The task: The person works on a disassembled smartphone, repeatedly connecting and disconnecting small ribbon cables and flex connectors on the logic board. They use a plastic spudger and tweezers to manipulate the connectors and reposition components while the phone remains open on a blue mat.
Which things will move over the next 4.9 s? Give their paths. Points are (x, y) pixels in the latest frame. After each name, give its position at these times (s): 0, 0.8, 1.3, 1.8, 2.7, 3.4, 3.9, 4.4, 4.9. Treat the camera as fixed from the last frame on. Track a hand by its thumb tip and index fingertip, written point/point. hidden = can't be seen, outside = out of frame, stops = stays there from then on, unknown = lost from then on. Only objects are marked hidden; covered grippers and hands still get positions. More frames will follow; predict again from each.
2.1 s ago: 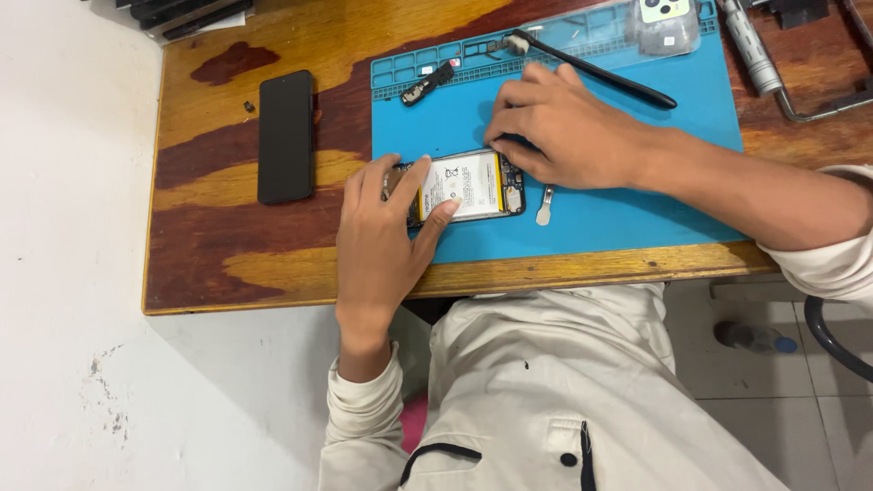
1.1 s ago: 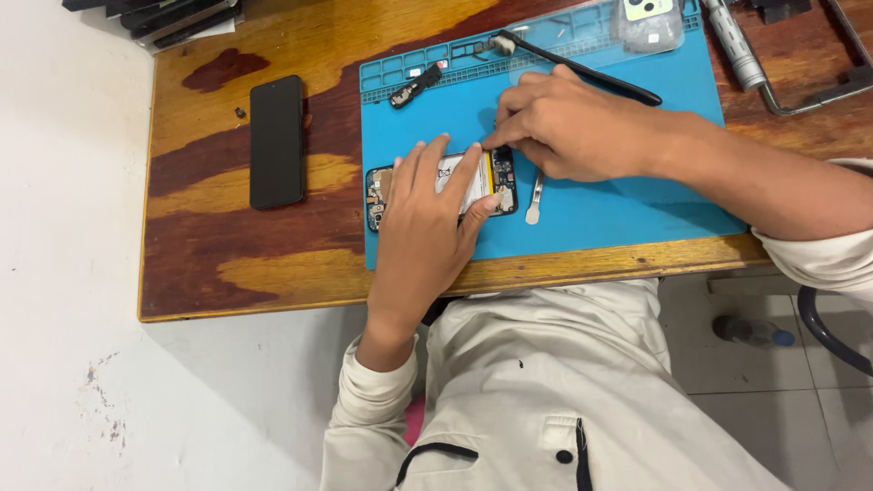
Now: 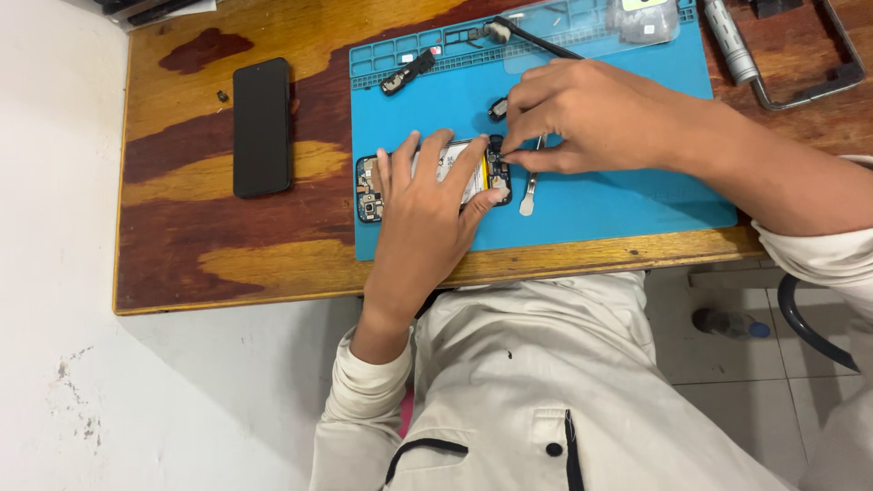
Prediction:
left hand: (507, 194)/(485, 137) (523, 203)/(491, 143) stops
right hand: (523, 168)/(513, 148) (526, 162)/(508, 153) (552, 150)/(511, 150) (535, 141)/(511, 138) (548, 168)/(538, 149) (528, 157)/(524, 141) (546, 159)/(518, 151) (546, 154)/(516, 144) (534, 141)/(521, 133)

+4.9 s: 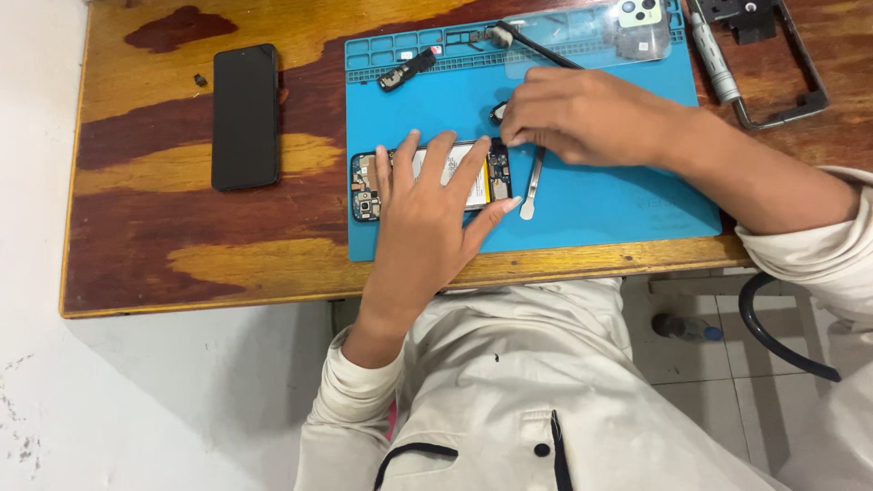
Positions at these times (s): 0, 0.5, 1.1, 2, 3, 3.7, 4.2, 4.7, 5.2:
left hand: (516, 206)/(484, 144) (516, 207)/(482, 142) (515, 206)/(478, 145) (517, 205)/(481, 141) (514, 207)/(477, 146) (464, 222)/(449, 143) (468, 202)/(465, 131) (466, 200)/(465, 132) (455, 190)/(445, 129)
right hand: (523, 145)/(511, 137) (533, 154)/(507, 152) (505, 145)/(489, 132) (530, 148)/(498, 129) (522, 146)/(514, 130) (506, 145)/(495, 126) (516, 147)/(509, 130) (493, 219)/(477, 143) (502, 208)/(482, 149)

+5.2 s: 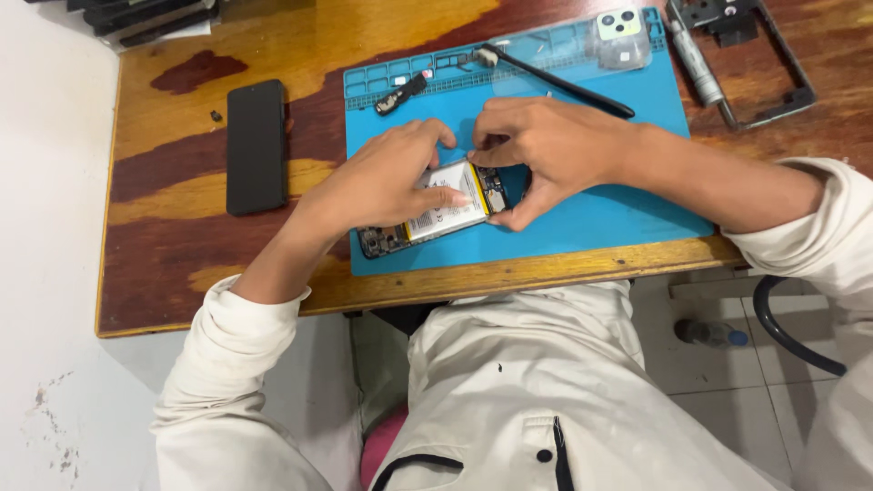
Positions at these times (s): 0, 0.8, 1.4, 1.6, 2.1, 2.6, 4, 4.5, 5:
opened smartphone with exposed white battery: (434, 205) (460, 197) (473, 189) stops
left hand: (458, 204)/(447, 147) (479, 131)/(505, 153) (467, 113)/(498, 141) (472, 114)/(500, 145) (473, 115)/(501, 148) (474, 114)/(500, 145) (468, 109)/(492, 147) stops
right hand: (504, 219)/(482, 163) (540, 195)/(490, 136) (541, 104)/(529, 108) (536, 98)/(526, 107) (529, 114)/(523, 112) (531, 119)/(525, 113) (536, 122)/(518, 112) (539, 129)/(516, 115) (539, 129)/(518, 117)

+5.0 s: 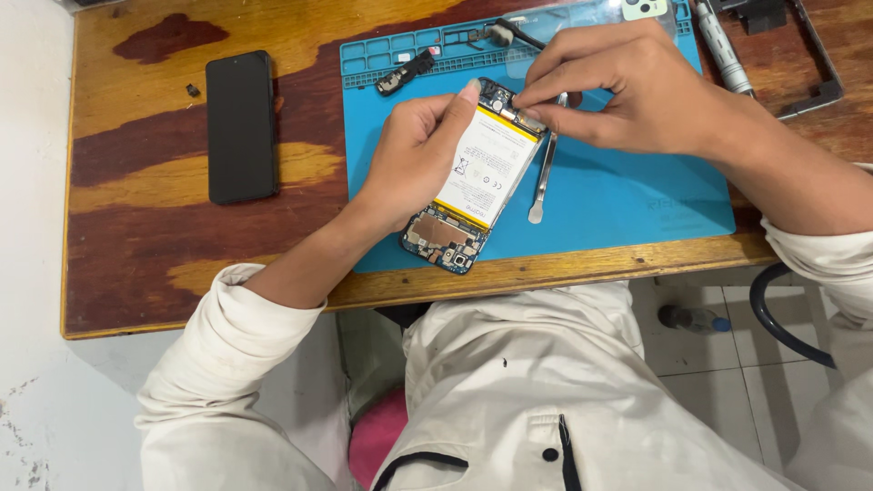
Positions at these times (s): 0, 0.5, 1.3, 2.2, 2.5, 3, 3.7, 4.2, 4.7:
opened smartphone with exposed white battery: (476, 175) (475, 177) (465, 170) (423, 180) (428, 188) (426, 185) stops
left hand: (472, 92)/(495, 135) (473, 93)/(495, 137) (462, 85)/(486, 129) (467, 128)/(470, 123) (484, 149)/(486, 130) (480, 216)/(482, 157) (479, 217)/(480, 181) (478, 214)/(479, 181) (472, 211)/(477, 178)
right hand: (547, 115)/(526, 102) (531, 118)/(520, 102) (550, 119)/(506, 98) (529, 198)/(497, 157) (532, 204)/(501, 168) (528, 202)/(495, 170) (523, 204)/(491, 170) (527, 216)/(495, 176) (523, 215)/(493, 181)

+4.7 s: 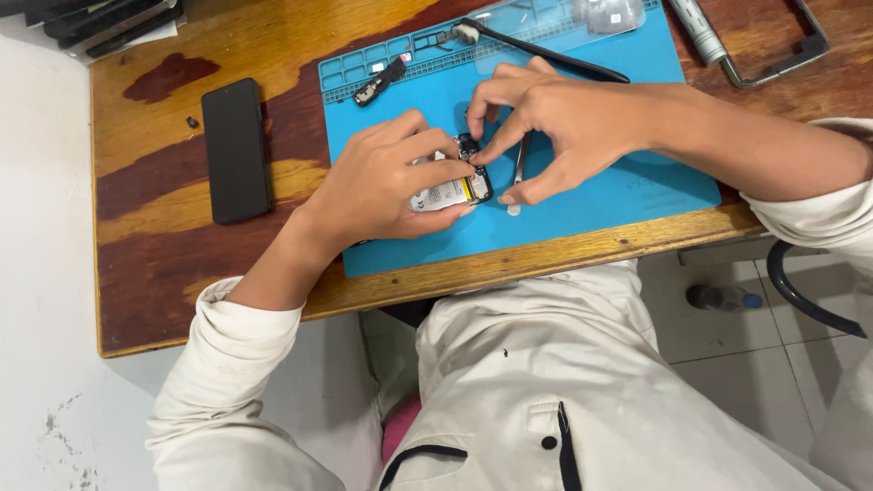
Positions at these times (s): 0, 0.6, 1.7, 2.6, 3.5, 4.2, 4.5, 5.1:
right hand: (519, 208)/(487, 178) (519, 202)/(484, 173) (519, 197)/(474, 166) (522, 201)/(477, 161) (530, 204)/(499, 170) (533, 203)/(501, 171) stops

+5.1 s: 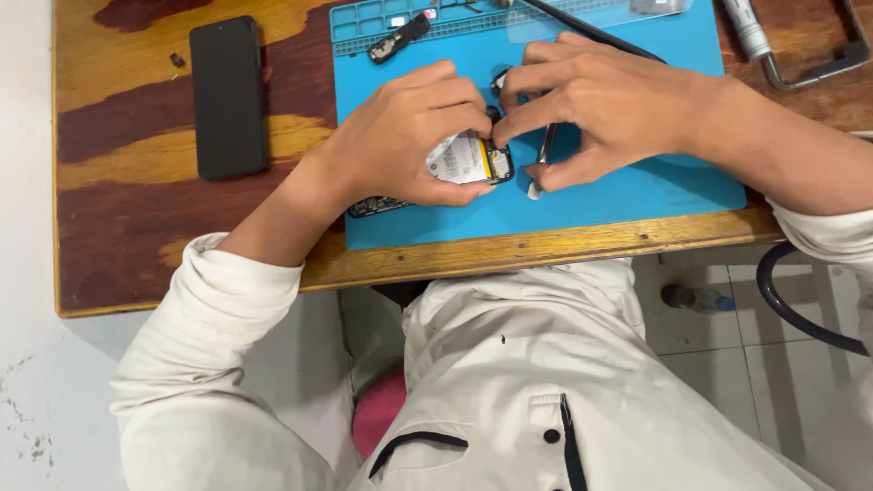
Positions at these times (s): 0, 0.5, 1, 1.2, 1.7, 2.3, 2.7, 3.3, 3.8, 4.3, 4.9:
left hand: (481, 185)/(482, 138) (479, 186)/(493, 144) (479, 185)/(486, 145) (484, 187)/(489, 143) (490, 191)/(497, 142) (496, 189)/(494, 143) (490, 190)/(492, 136) (483, 189)/(486, 128) (480, 139)/(490, 87) (468, 138)/(495, 128) (473, 143)/(503, 130)
right hand: (543, 189)/(507, 147) (566, 171)/(530, 155) (558, 178)/(516, 147) (554, 179)/(517, 148) (557, 174)/(522, 147) (546, 170)/(509, 138) (558, 171)/(527, 138) (538, 141)/(519, 111) (521, 128)/(514, 113) (568, 97)/(548, 86) (557, 161)/(526, 147)

